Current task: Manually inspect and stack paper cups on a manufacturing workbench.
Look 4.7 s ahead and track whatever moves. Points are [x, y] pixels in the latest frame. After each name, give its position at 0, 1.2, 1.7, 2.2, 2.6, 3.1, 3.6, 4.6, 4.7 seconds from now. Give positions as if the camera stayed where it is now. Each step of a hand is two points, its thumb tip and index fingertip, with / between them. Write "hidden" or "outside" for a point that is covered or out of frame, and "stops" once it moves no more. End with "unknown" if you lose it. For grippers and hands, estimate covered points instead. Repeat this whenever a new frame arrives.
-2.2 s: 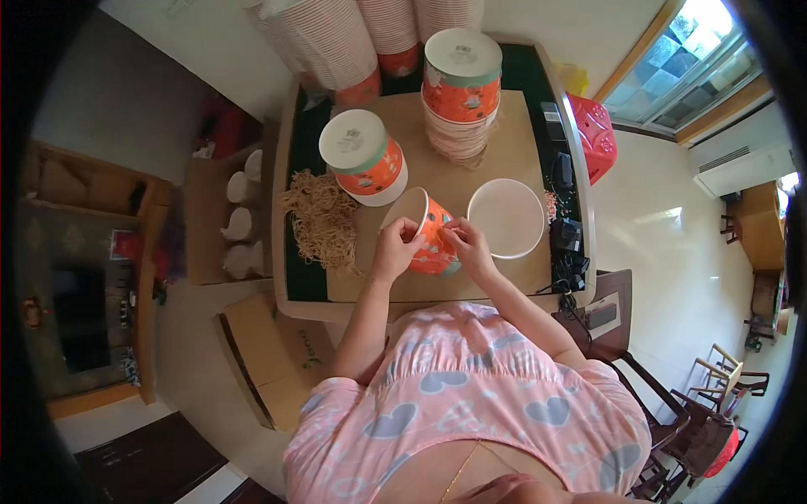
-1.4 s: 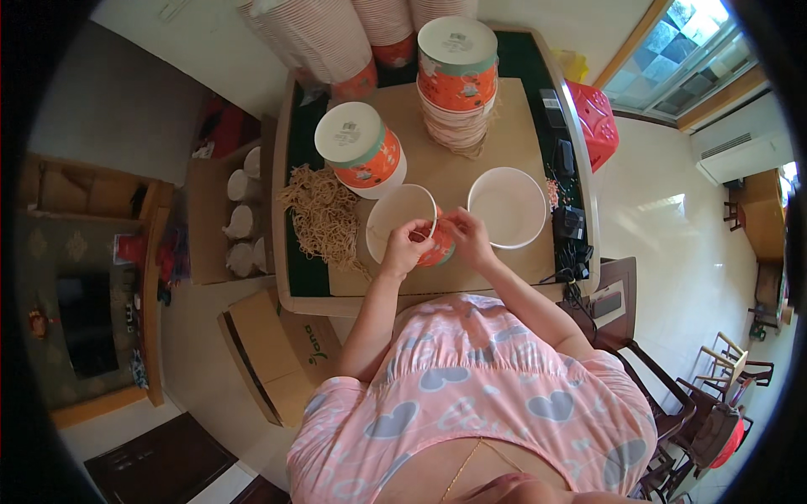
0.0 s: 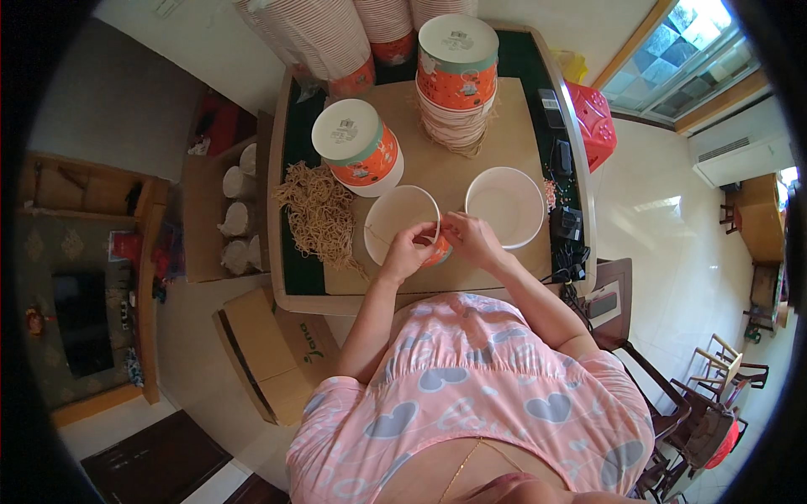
orange patterned paper cup: [407, 227] [418, 242] [417, 243] [417, 240] [412, 242] stops
piece of tan twine: [380, 237] [443, 233] [444, 236] [450, 232] [448, 233] [439, 229] [439, 228] [445, 225] [445, 225]
left hand: [437, 243]/[439, 226] [436, 234]/[438, 236] [436, 234]/[437, 238] [454, 237]/[451, 229] [444, 232]/[443, 232] [434, 228]/[434, 228] [439, 234]/[434, 231] stops
right hand: [448, 234]/[444, 223] [454, 215]/[453, 214] [454, 233]/[453, 232] [455, 234]/[454, 228] [456, 234]/[455, 229] [444, 235]/[445, 231] [444, 227]/[444, 224] [459, 218]/[460, 215] [460, 218]/[461, 215]

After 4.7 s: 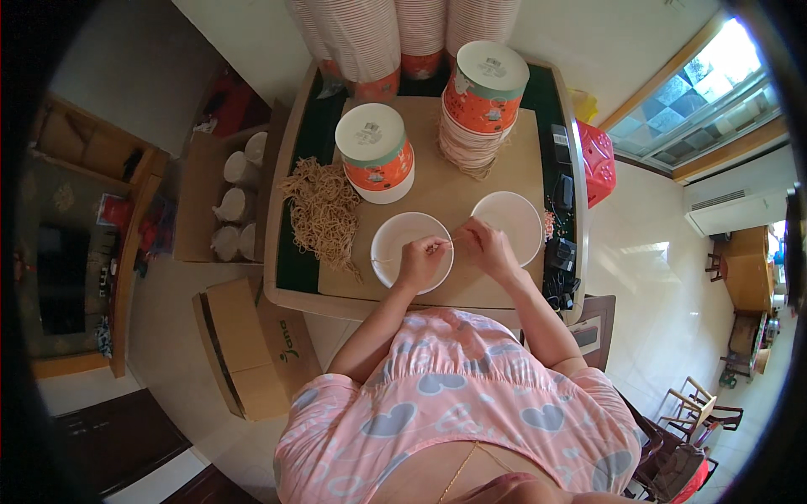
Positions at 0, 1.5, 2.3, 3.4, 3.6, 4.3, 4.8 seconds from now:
piece of tan twine: [450, 241] [443, 246] [434, 247] [445, 243] [444, 244] [450, 240] [451, 238]
left hand: [446, 245]/[446, 243] [431, 257]/[426, 254] [431, 240]/[438, 257] [432, 249]/[440, 257] [434, 248]/[437, 257] [445, 240]/[447, 242] [448, 246]/[444, 243]
right hand: [466, 235]/[467, 233] [454, 242]/[455, 241] [442, 249]/[441, 246] [445, 262]/[443, 250] [444, 259]/[444, 254] [457, 243]/[457, 240] [457, 238]/[457, 234]

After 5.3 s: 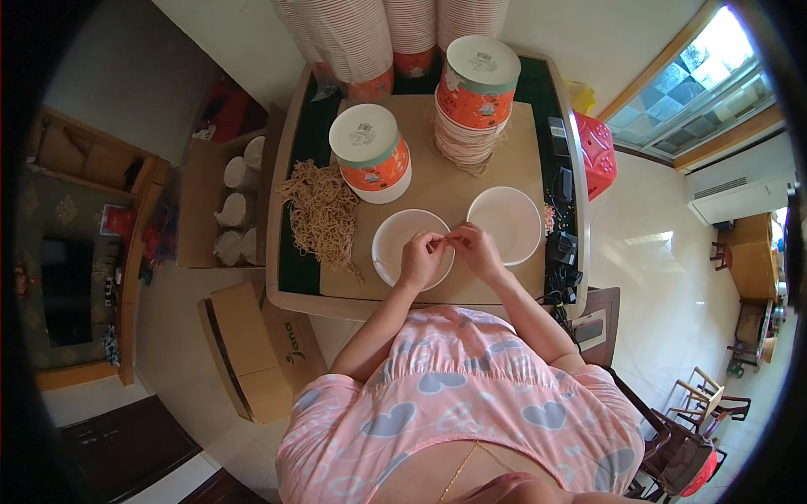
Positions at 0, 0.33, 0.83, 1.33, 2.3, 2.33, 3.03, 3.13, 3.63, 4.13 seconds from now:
piece of tan twine: [446, 237] [445, 236] [447, 236] [445, 238] [432, 242] stops
left hand: [445, 241]/[442, 240] [441, 240]/[440, 239] [443, 243]/[441, 238] [437, 241]/[436, 240] [426, 240]/[428, 242] stops

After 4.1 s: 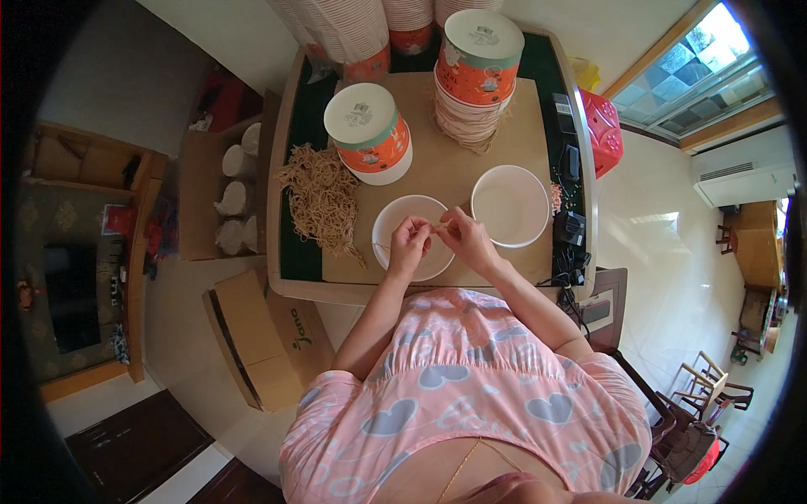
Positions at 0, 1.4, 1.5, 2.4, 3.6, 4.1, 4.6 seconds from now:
orange patterned paper cup: [415, 237] [413, 236] [414, 236] [413, 251] [400, 242] [409, 266] [445, 23]
left hand: [427, 225]/[427, 226] [424, 222]/[422, 223] [424, 223]/[422, 225] [417, 256]/[417, 258] [364, 240]/[371, 243] [373, 246]/[385, 256] [451, 72]/[394, 14]
right hand: [444, 231]/[445, 227] [448, 230]/[448, 228] [446, 230]/[446, 228] [450, 222]/[451, 219] [428, 204]/[428, 204] [427, 231]/[432, 236] [524, 21]/[519, 14]

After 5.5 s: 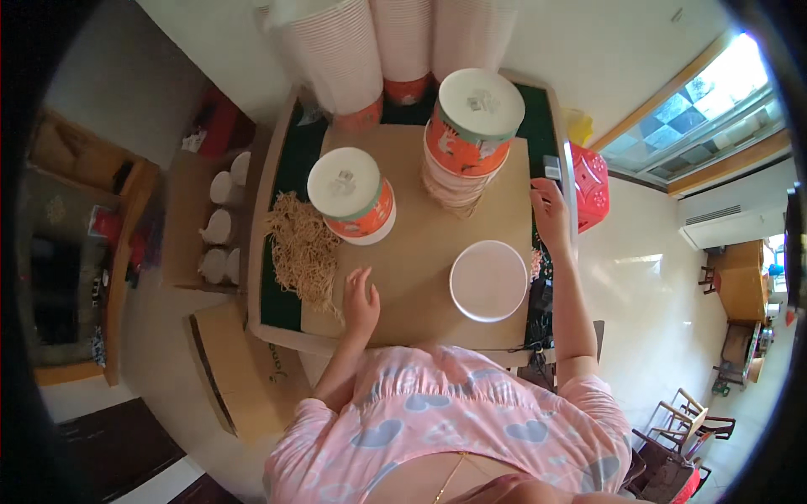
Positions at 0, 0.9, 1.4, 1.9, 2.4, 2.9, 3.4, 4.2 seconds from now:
orange patterned paper cup: [488, 281] [444, 290] [443, 289] [437, 296] [437, 296] [440, 298] [401, 310] [397, 309]
piece of tan twine: hidden hidden [274, 243] [393, 297] [460, 287] hidden hidden [444, 291]
left hand: [370, 286]/[367, 269] [303, 258]/[302, 261] [262, 226]/[264, 230] [395, 313]/[393, 309] [392, 358]/[390, 355] [410, 289]/[403, 280] [414, 256]/[413, 254] [440, 288]/[437, 297]
right hand: [531, 194]/[533, 183] [481, 277]/[482, 269] [476, 277]/[482, 264] [403, 290]/[385, 296] [476, 247]/[468, 258] [514, 283]/[503, 287] [467, 297]/[465, 295] [446, 292]/[447, 294]

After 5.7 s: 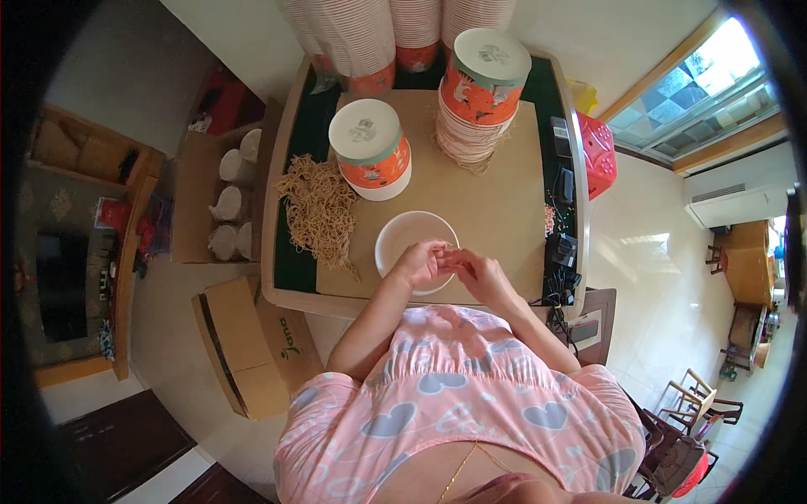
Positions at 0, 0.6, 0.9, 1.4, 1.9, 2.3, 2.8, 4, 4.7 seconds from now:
piece of tan twine: [448, 258] [452, 253] [446, 272] stops
left hand: [440, 242]/[450, 246] [450, 259]/[451, 262] [442, 254]/[447, 260] [440, 261]/[435, 274] [442, 258]/[447, 265] [444, 260]/[447, 262] [445, 256]/[444, 256] stops
right hand: [457, 266]/[452, 258] [463, 256]/[457, 243] [449, 292]/[445, 286] [454, 270]/[451, 259] [452, 267]/[452, 264] [454, 270]/[455, 266] [453, 256]/[454, 252] stops

